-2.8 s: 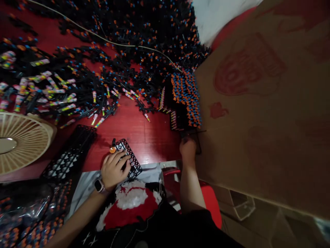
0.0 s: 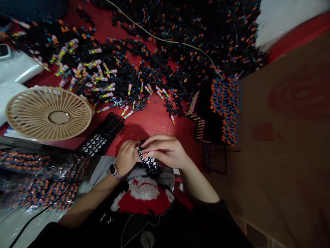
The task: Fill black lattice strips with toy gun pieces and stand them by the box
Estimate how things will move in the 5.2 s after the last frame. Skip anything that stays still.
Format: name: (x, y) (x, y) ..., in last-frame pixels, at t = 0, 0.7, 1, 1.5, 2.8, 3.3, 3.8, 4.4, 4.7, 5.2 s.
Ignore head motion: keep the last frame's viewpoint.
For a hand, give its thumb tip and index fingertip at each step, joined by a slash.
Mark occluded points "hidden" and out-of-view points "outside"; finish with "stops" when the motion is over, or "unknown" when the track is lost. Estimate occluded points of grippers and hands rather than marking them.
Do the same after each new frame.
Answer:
black lattice strip: (151, 161) (151, 161) (152, 156) (151, 156) (152, 157) (151, 158) (151, 162) (150, 162) (146, 153) (148, 151)
black toy gun with orange tip: (145, 154) (150, 154) (142, 151) (139, 149) (155, 154) (148, 151) (142, 148) (148, 149) (149, 150) (150, 154)
black toy gun with orange tip: (170, 111) (170, 111) (170, 111) (170, 111) (170, 111) (168, 129) (166, 151) (160, 152) (160, 149) (155, 154)
right hand: (146, 155)/(142, 156) (149, 154)/(149, 145) (171, 137)/(166, 131) (213, 154)/(209, 152) (155, 143)/(155, 141) unknown

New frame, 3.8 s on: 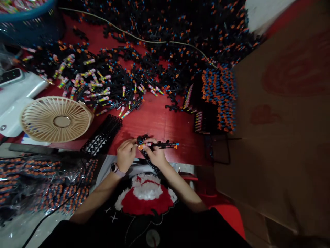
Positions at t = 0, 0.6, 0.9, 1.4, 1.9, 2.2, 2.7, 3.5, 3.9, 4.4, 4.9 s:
black lattice strip: (150, 157) (149, 157) (144, 149) (146, 147) (150, 157) (146, 157) (147, 155) (144, 149) (146, 155) (146, 152) (149, 150)
black toy gun with orange tip: (140, 145) (146, 145) (147, 146) (148, 149) (145, 148) (138, 144) (132, 138) (131, 137) (130, 136) (131, 137) (130, 133)
black toy gun with orange tip: (164, 145) (159, 148) (159, 145) (154, 150) (153, 152) (144, 151) (137, 145) (134, 145) (134, 143) (136, 144) (136, 140)
black toy gun with orange tip: hidden hidden hidden hidden hidden (140, 109) (156, 145) (139, 147) (138, 146) (140, 147) (141, 142)
black toy gun with orange tip: hidden hidden hidden hidden hidden hidden hidden hidden hidden (138, 102) (162, 124)
left hand: (135, 143)/(138, 144) (134, 144)/(138, 143) (136, 146)/(138, 142) (135, 145)/(137, 145) (134, 146)/(138, 145) (130, 144)/(136, 143) (130, 143)/(134, 141) (129, 145)/(132, 144) (130, 145)/(135, 138) stops
right hand: (144, 144)/(145, 143) (143, 148)/(139, 146) (142, 148)/(138, 143) (138, 150)/(136, 146) (137, 131)/(133, 131) (132, 116)/(132, 113) (144, 146)/(143, 145) (140, 150)/(137, 150) (137, 109)/(134, 101) (136, 104)/(135, 95) (163, 134)/(164, 124)

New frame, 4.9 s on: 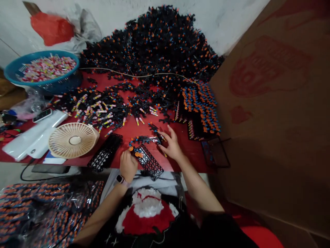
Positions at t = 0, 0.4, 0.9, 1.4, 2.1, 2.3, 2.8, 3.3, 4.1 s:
black lattice strip: (148, 162) (149, 161) (146, 156) (144, 155) (148, 164) (149, 166) (150, 162) (151, 157) (149, 158)
black toy gun with orange tip: (141, 154) (139, 154) (139, 155) (134, 158) (137, 155) stops
black toy gun with orange tip: (150, 140) (158, 145) (150, 162) (140, 162) (141, 162) (142, 161) (142, 157) stops
black toy gun with orange tip: hidden (148, 142) (148, 142) (148, 142) (148, 142) (148, 142) (162, 149) (148, 164) (150, 166)
black toy gun with orange tip: (140, 140) (140, 140) (140, 140) (140, 140) (140, 140) (140, 140) (140, 140) (140, 140) (171, 157)
right hand: (160, 145)/(159, 136) (165, 151)/(163, 152) (142, 161)/(140, 160) (139, 165)/(136, 165) (140, 164)/(140, 166) (143, 160)/(143, 160) (155, 157)/(156, 153) (146, 166)/(141, 164) (154, 159)/(154, 159)

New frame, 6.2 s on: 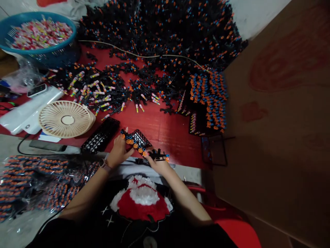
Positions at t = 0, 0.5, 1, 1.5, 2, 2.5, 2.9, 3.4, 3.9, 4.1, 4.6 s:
black toy gun with orange tip: (123, 134) (126, 132) (126, 133) (126, 132) (123, 130) (121, 130) (122, 130) (119, 128) stops
black toy gun with orange tip: (128, 141) (132, 139) (130, 138) (131, 137) (128, 135) (126, 135) (127, 136) (124, 132) stops
black toy gun with orange tip: (132, 141) (135, 139) (133, 139) (134, 138) (131, 135) (129, 136) (129, 136) (127, 133) stops
black toy gun with orange tip: (136, 145) (138, 143) (136, 143) (137, 142) (134, 140) (132, 140) (132, 141) (131, 137) stops
black toy gun with orange tip: (140, 149) (141, 149) (140, 148) (140, 147) (138, 145) (135, 145) (135, 146) (134, 141) stops
black toy gun with orange tip: (145, 153) (145, 152) (144, 151) (144, 150) (141, 148) (139, 148) (138, 149) (138, 144) stops
black toy gun with orange tip: (158, 156) (147, 156) (147, 156) (147, 155) (145, 153) (142, 153) (141, 155) (141, 149) stops
black toy gun with orange tip: hidden hidden hidden (148, 117) (160, 131) (153, 152) (148, 158) (148, 151) (147, 152) stops
black toy gun with orange tip: hidden hidden hidden hidden hidden (161, 130) (161, 130) (171, 144) (151, 159) stops
black toy gun with orange tip: hidden hidden hidden hidden hidden (168, 131) (168, 131) (168, 131) (168, 131) (168, 131) (170, 153)
black toy gun with orange tip: hidden hidden hidden (146, 106) (157, 117) stops
left hand: (134, 148)/(131, 134) (133, 143)/(132, 134) (131, 144)/(131, 134) (132, 143)/(131, 133) (134, 142)/(131, 132) (132, 143)/(131, 133) (132, 142)/(130, 133) stops
right hand: (145, 155)/(143, 152) (145, 154)/(142, 153) (137, 105)/(148, 95) (156, 126)/(158, 120) (166, 138)/(163, 137) (148, 159)/(142, 153) (146, 156)/(144, 153) (156, 146)/(158, 145) (147, 158)/(143, 155) (160, 146)/(157, 141) (153, 155)/(153, 155)

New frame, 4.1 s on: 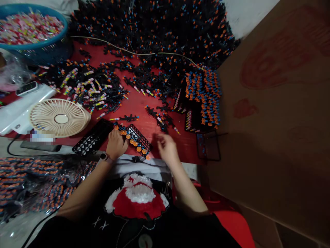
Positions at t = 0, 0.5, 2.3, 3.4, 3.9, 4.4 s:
black lattice strip: (139, 138) (138, 138) (135, 150) hidden (137, 154) (137, 152)
black toy gun with orange tip: (117, 127) (115, 127) (122, 131) hidden (125, 131) (126, 132)
black toy gun with orange tip: (148, 156) (147, 157) (129, 179) hidden (133, 180) (135, 181)
black toy gun with orange tip: (163, 128) (166, 150) (129, 185) hidden (133, 185) (133, 187)
black toy gun with orange tip: (154, 114) (154, 114) (140, 129) hidden (133, 128) (128, 131)
black toy gun with orange tip: (170, 122) (170, 122) (170, 122) (151, 139) (136, 139) (135, 138)
left hand: (126, 140)/(124, 133) (127, 140)/(125, 131) (129, 141)/(131, 136) unknown
right hand: (157, 143)/(154, 138) (150, 152)/(150, 152) (134, 134)/(133, 133) (139, 138)/(139, 137) (137, 142)/(133, 139) (133, 127)/(131, 125)

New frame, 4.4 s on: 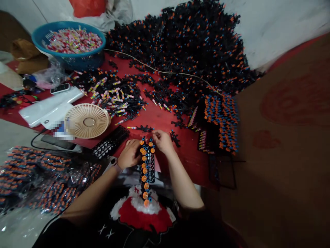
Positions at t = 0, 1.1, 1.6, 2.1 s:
black toy gun with orange tip: (146, 195) hidden (154, 197) (158, 197)
black toy gun with orange tip: (146, 202) hidden (157, 203) (160, 204)
black toy gun with orange tip: (143, 129) (165, 147) (160, 152) (158, 155)
right hand: (150, 137)/(148, 136) (152, 149)/(151, 148) (149, 151)/(149, 151) (152, 145)/(152, 147)

